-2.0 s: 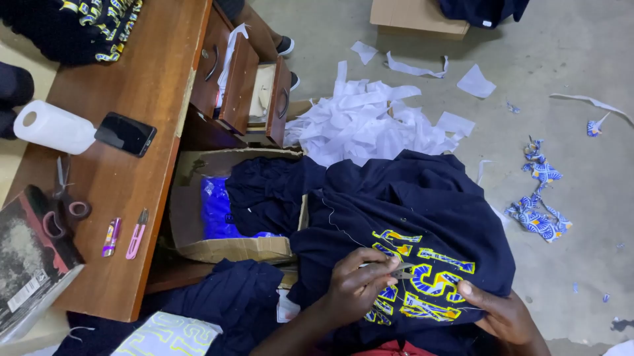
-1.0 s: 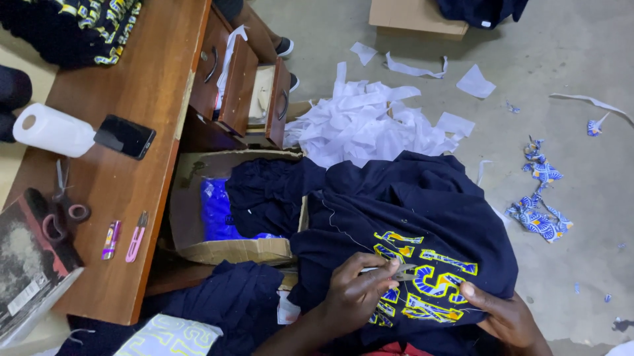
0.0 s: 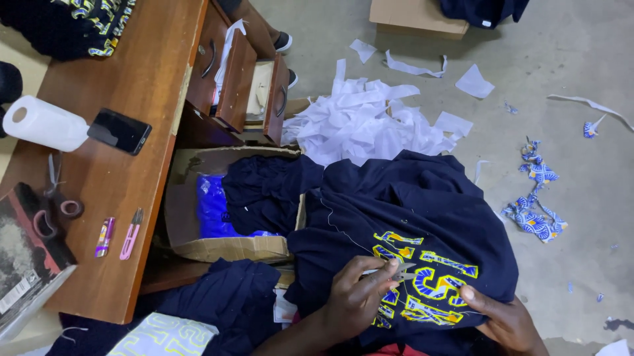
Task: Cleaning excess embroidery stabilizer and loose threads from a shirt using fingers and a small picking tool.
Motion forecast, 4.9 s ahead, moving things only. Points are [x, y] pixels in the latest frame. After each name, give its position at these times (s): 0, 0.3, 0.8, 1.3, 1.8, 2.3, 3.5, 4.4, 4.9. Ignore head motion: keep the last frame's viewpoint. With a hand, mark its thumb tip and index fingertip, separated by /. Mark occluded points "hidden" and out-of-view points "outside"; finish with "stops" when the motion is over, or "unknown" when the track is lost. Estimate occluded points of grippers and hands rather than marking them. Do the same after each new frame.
small metal thread snips: [398, 272] [399, 271] [417, 278] [420, 266] hidden hidden [361, 225] [405, 257] [403, 258]
left hand: [394, 280]/[394, 262] [393, 277]/[396, 261] [417, 291]/[423, 274] [404, 271]/[413, 259] [389, 318]/[398, 326] [381, 223]/[392, 213] [365, 229]/[368, 206] [393, 271]/[397, 244] [391, 274]/[403, 248]
right hand: [462, 285]/[447, 265] [459, 284]/[444, 264] [469, 248]/[451, 236] [459, 240]/[448, 221] [457, 250]/[440, 241] [422, 286]/[410, 264] [441, 244]/[428, 246] [441, 282]/[443, 259] [451, 282]/[447, 264]

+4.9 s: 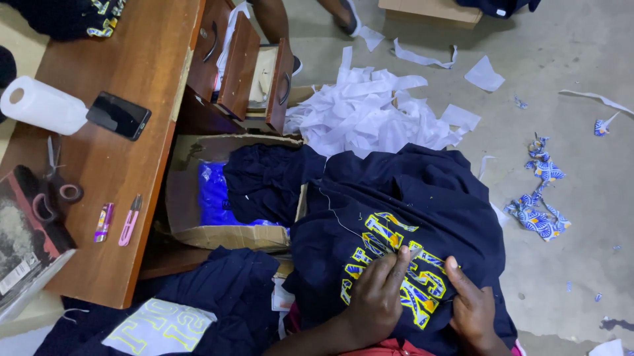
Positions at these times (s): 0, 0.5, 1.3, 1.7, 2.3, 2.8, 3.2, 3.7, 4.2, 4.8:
small metal thread snips: [406, 259] [402, 256] [404, 258] [403, 259] [405, 259] [406, 257] [380, 240] [364, 253] [404, 263] [404, 261]
left hand: [393, 274]/[406, 249] [394, 272]/[395, 249] [395, 275]/[398, 252] [394, 273]/[395, 250] [394, 277]/[396, 251] [396, 272]/[399, 249] [382, 252]/[383, 228] [382, 259]/[368, 223] [403, 274]/[400, 252] [400, 274]/[398, 252]
right hand: [453, 281]/[450, 262] [447, 284]/[451, 268] [456, 265]/[457, 247] [453, 272]/[455, 258] [459, 266]/[456, 253] [459, 265]/[454, 255] [430, 285]/[424, 253] [462, 243]/[447, 233] [462, 253]/[444, 244] [443, 291]/[468, 253]

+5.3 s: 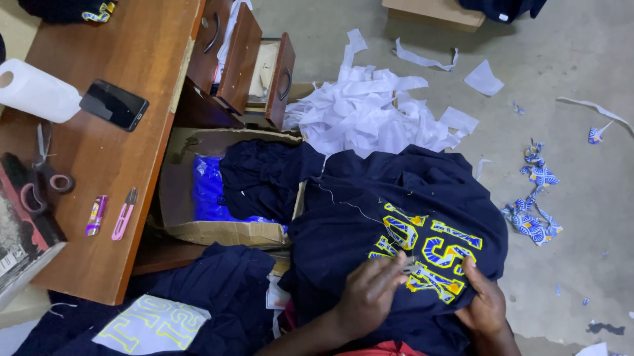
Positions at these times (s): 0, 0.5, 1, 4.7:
left hand: [401, 274]/[404, 256] [395, 270]/[401, 254] [401, 270]/[399, 247] [381, 264]/[398, 249]
right hand: [467, 257]/[442, 245] [468, 267]/[446, 252] [466, 271]/[441, 252] [458, 341]/[451, 315]

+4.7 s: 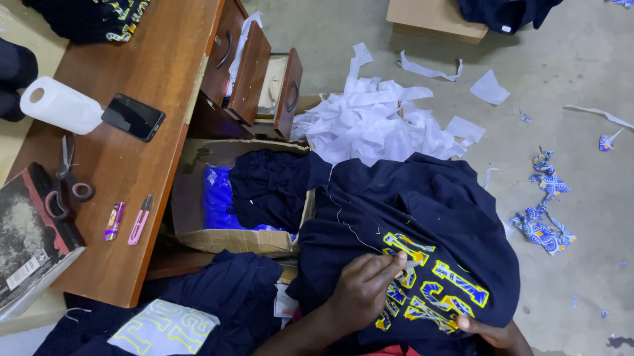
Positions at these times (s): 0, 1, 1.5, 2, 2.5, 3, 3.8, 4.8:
small metal thread snips: [406, 266] [411, 272] [417, 280] [337, 220] [430, 281] [439, 279] [440, 285] [374, 235]
left hand: [388, 270]/[404, 255] [407, 285]/[408, 263] [433, 291]/[433, 262] [349, 211]/[353, 215] [432, 288]/[439, 275] [428, 284]/[443, 279] [453, 280]/[447, 282] [387, 233]/[389, 240]
right hand: [468, 354]/[460, 327] [469, 260]/[442, 252] [455, 292]/[474, 255] [478, 256]/[459, 242] [469, 252]/[455, 234] [466, 257]/[450, 240] [497, 269]/[469, 252] [505, 257]/[484, 251]

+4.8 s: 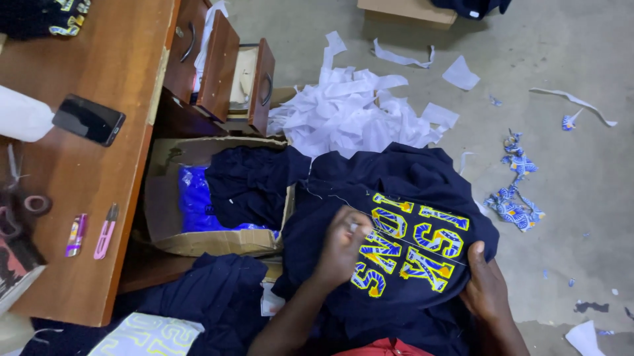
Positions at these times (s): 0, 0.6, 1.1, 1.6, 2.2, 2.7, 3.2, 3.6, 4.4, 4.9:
small metal thread snips: [354, 227] [217, 208] [361, 286] [398, 308] [322, 216] [377, 268] [395, 281] [393, 280] [383, 289] [389, 290]
left hand: [366, 225]/[370, 231] [228, 209]/[226, 204] [362, 287]/[366, 282] [406, 311]/[422, 304] [314, 218]/[304, 192] [375, 282]/[375, 248] [386, 288]/[394, 275] [383, 287]/[391, 273] [374, 292]/[381, 278] [368, 288]/[384, 283]
right hand: [481, 240]/[461, 235] [483, 233]/[473, 234] [416, 298]/[447, 313] [474, 258]/[439, 244] [442, 273]/[428, 258] [452, 264]/[432, 246] [460, 267]/[443, 246] [458, 267]/[434, 249] [465, 263]/[439, 247] [465, 263]/[440, 246]

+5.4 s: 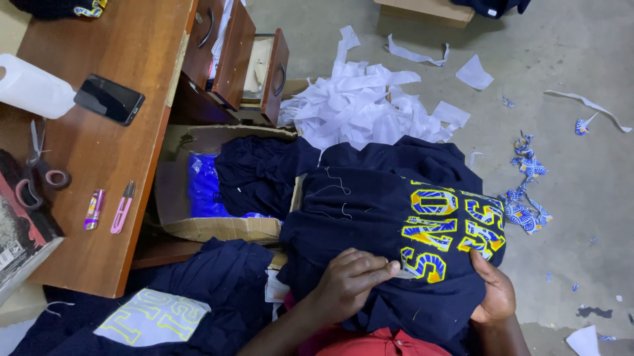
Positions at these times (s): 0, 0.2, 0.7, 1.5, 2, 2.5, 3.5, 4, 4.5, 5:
small metal thread snips: [402, 273] [399, 269] [417, 267] [398, 267] [407, 284] [350, 231] [407, 252] [414, 252] [414, 251] [420, 277]
left hand: [380, 271]/[398, 267] [390, 274]/[395, 255] [399, 269]/[416, 260] [398, 269]/[405, 248] [421, 301]/[427, 264] [356, 222]/[349, 195] [397, 254]/[406, 240] [407, 260]/[413, 241] [404, 259]/[408, 240] [420, 285]/[436, 268]
right hand: [475, 250]/[443, 235] [462, 272]/[451, 239] [451, 280]/[454, 241] [431, 278]/[422, 237] [455, 255]/[440, 232] [443, 257]/[435, 238] [435, 270]/[439, 245] [435, 286]/[428, 267] [431, 281]/[436, 258] [510, 246]/[483, 242]

